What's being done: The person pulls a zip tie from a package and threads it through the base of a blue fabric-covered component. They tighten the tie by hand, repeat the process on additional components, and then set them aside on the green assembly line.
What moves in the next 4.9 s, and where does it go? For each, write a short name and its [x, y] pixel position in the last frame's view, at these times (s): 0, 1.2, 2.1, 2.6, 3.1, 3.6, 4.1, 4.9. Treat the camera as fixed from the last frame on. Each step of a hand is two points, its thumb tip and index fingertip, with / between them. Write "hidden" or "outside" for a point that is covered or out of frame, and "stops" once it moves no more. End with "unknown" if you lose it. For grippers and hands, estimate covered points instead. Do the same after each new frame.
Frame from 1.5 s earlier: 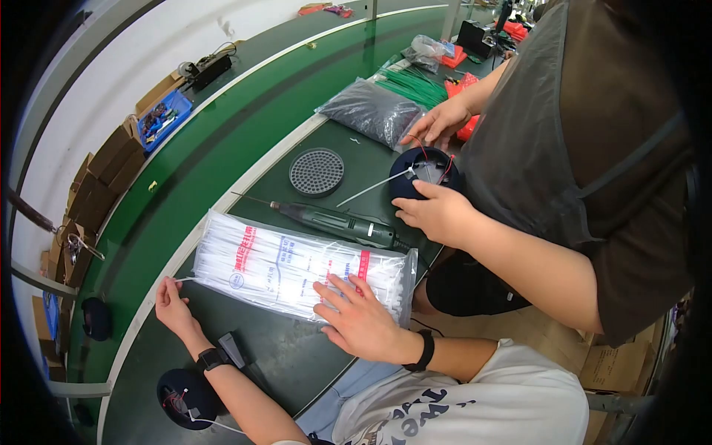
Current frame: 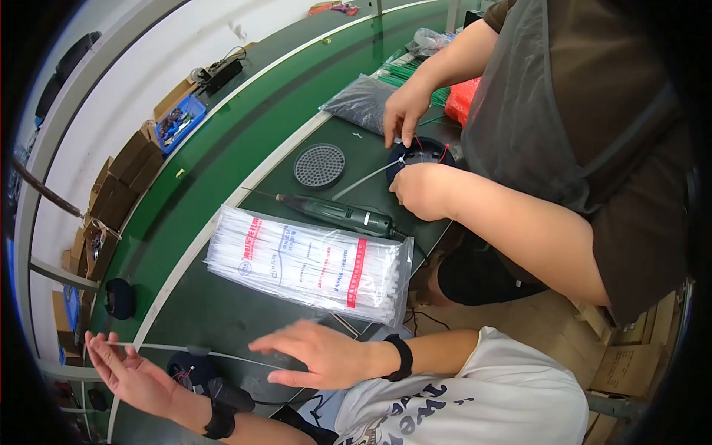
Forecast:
white zip tie: [195, 350] [144, 338] [237, 314] [253, 259] [254, 262] [222, 280] [199, 308] [251, 311]
round blue fabric-covered component: [194, 373] [198, 372] [158, 384] [183, 280] [226, 231] stops
round blue fabric-covered component: [119, 298] [119, 298] [119, 298] [119, 298] [119, 298] [129, 271] [197, 357] [218, 357]
left hand: [94, 345]/[87, 331] [207, 398]/[186, 392] [170, 401]/[154, 401] [184, 308]/[165, 299] [163, 249]/[139, 236] [136, 281]/[124, 276] [201, 390]/[188, 383] [240, 369]/[189, 343]
right hand: [275, 376]/[256, 345] [191, 366]/[185, 358] [261, 332]/[258, 339] [295, 327]/[285, 329] [291, 323]/[282, 330] [279, 329]/[272, 330] [287, 337]/[274, 335] [325, 319]/[320, 315]

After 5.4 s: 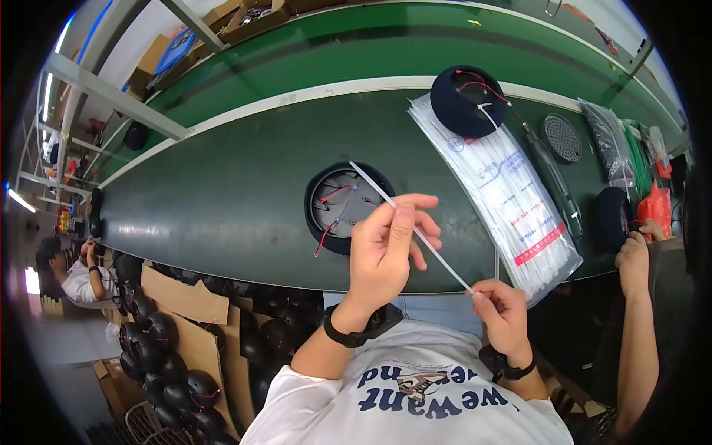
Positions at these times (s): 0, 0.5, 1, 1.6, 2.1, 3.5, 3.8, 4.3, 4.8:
white zip tie: [417, 230] [418, 237] [414, 248] [435, 256] [443, 252] [435, 250] [449, 258] [427, 249] [420, 231]
round blue fabric-covered component: [348, 207] [348, 207] [348, 207] [348, 207] [352, 208] [356, 213] [355, 212] [358, 211] [362, 213]
left hand: [410, 209]/[428, 199] [422, 233]/[436, 219] [365, 231]/[372, 220] [392, 245]/[375, 242] [351, 201]/[356, 170] [386, 198]/[389, 188] [384, 199]/[391, 188] [390, 199]/[397, 191] [393, 200]/[400, 196]
right hand: [475, 296]/[468, 294] [451, 283]/[446, 272] [458, 276]/[458, 260] [462, 280]/[472, 274] [448, 266]/[452, 259] [441, 264]/[445, 256] [439, 257]/[445, 245] [431, 269]/[437, 249] [422, 253]/[431, 237]

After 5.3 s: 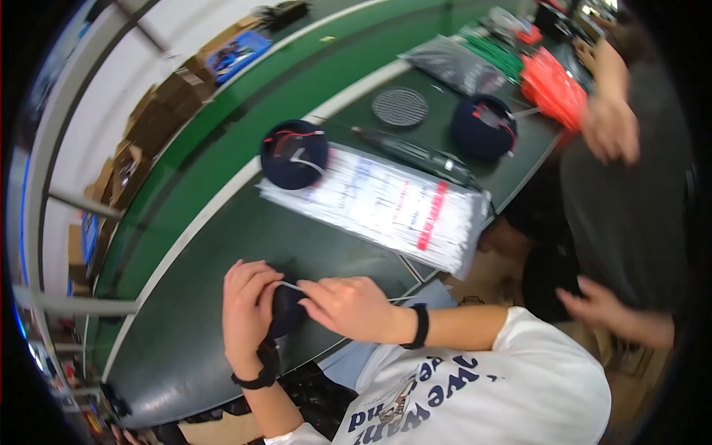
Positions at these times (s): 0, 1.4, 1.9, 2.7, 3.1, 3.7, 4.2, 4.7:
white zip tie: [298, 288] [290, 275] [290, 275] [301, 261] [308, 259] [297, 267] [285, 283] [293, 279]
round blue fabric-covered component: [274, 305] [257, 303] [258, 302] [267, 294] [266, 298] [267, 297] [262, 312] [274, 301]
left hand: [276, 287]/[276, 281] [269, 277]/[266, 270] [280, 281]/[279, 275] [286, 272]/[287, 268] [286, 274]/[288, 271] [283, 272]/[281, 269] [274, 285]/[270, 278] [275, 276]/[271, 268]
right hand: [306, 303]/[305, 287] [301, 280]/[298, 273] [301, 281]/[298, 274] [311, 267]/[313, 260] [318, 264]/[321, 258] [304, 273]/[305, 265] [294, 294]/[300, 291] [306, 286]/[312, 282]

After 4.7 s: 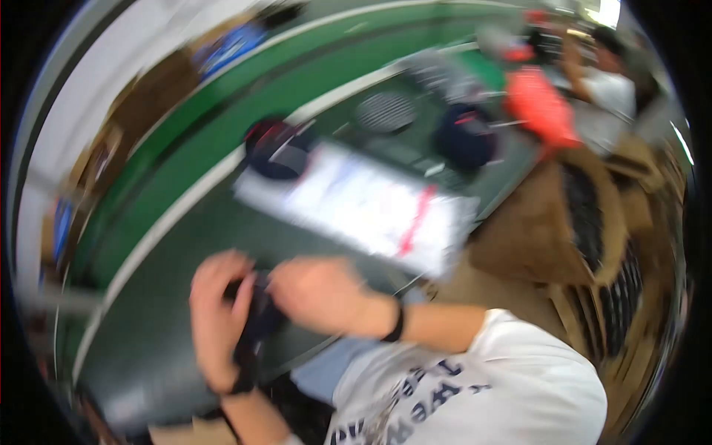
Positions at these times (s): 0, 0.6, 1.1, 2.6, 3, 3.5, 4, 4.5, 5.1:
white zip tie: [267, 284] [261, 279] [252, 278] [259, 280] [262, 279] [276, 266] [278, 292] [276, 288] [271, 296]
round blue fabric-covered component: [247, 307] [238, 309] [238, 308] [245, 306] [244, 308] [239, 305] [231, 304] stops
left hand: [248, 280]/[244, 271] [246, 286]/[243, 275] [246, 281]/[243, 272] [248, 280]/[246, 269] [248, 281]/[246, 271] [264, 280]/[262, 277] [278, 321]/[266, 314] [270, 311]/[265, 309] [273, 309]/[267, 306]
right hand: [281, 292]/[288, 288] [273, 282]/[277, 280] [259, 284]/[264, 282] [266, 283]/[273, 281] [274, 285]/[274, 280] [288, 271]/[284, 260] [289, 283]/[279, 277] [289, 286]/[278, 280] [282, 298]/[271, 292]

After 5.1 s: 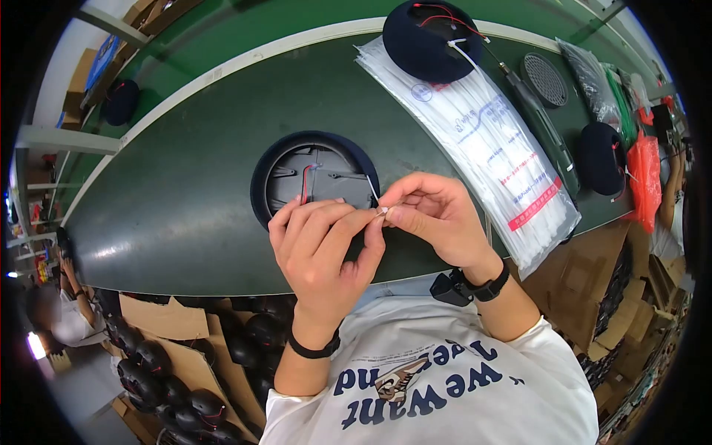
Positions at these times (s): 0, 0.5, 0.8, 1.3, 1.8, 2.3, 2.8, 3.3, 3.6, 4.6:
white zip tie: [377, 204] [391, 194] [391, 197] [387, 185] [386, 198] [381, 189] [375, 184] [361, 208] [373, 216] [362, 259]
round blue fabric-covered component: [315, 187] [332, 191] [330, 198] [328, 203] [323, 203] [327, 203] [331, 201] [316, 201] [319, 213] [313, 210]
left hand: [368, 221]/[368, 215] [369, 209]/[357, 143] [363, 218]/[367, 152] [358, 228]/[365, 164] [392, 204]/[381, 190] [371, 196]/[368, 195] [364, 230]/[335, 151] [350, 239]/[333, 145] [351, 262]/[284, 172] [360, 250]/[285, 162]
right hand: [393, 213]/[379, 198] [404, 190]/[392, 182] [404, 186]/[393, 181] [397, 165]/[387, 166] [394, 193]/[381, 186] [397, 153]/[389, 149] [413, 158]/[399, 143] [380, 209]/[380, 204] [380, 184]/[380, 172] [352, 190]/[332, 146]

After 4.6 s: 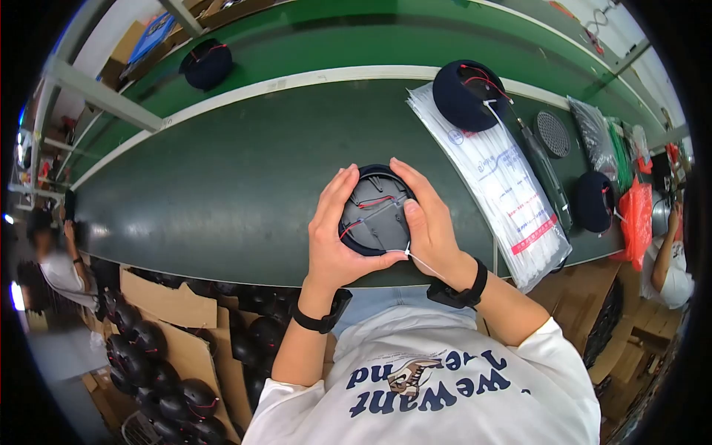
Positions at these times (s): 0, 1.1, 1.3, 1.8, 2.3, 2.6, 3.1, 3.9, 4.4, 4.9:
white zip tie: [408, 254] [409, 260] [404, 265] [405, 264] [404, 265] [410, 263] [412, 257] [408, 264] [416, 265] [424, 266]
round blue fabric-covered component: [375, 211] [389, 215] [387, 216] [385, 214] [385, 214] [392, 216] [389, 215] [392, 217] [396, 224] [391, 219]
left hand: [401, 251]/[358, 171] [357, 205]/[359, 171] [338, 208]/[354, 174] [346, 204]/[359, 175] [370, 209]/[373, 185] [343, 224]/[341, 169] [360, 193]/[366, 175] [368, 211]/[368, 191] [374, 214]/[368, 176] [411, 267]/[416, 261]
right hand: [406, 202]/[394, 167] [429, 177]/[397, 164] [425, 181]/[393, 168] [412, 188]/[395, 166] [421, 196]/[397, 174] [458, 170]/[413, 159] [416, 174]/[403, 173] [417, 202]/[397, 183] [425, 199]/[396, 192] [432, 274]/[442, 269]

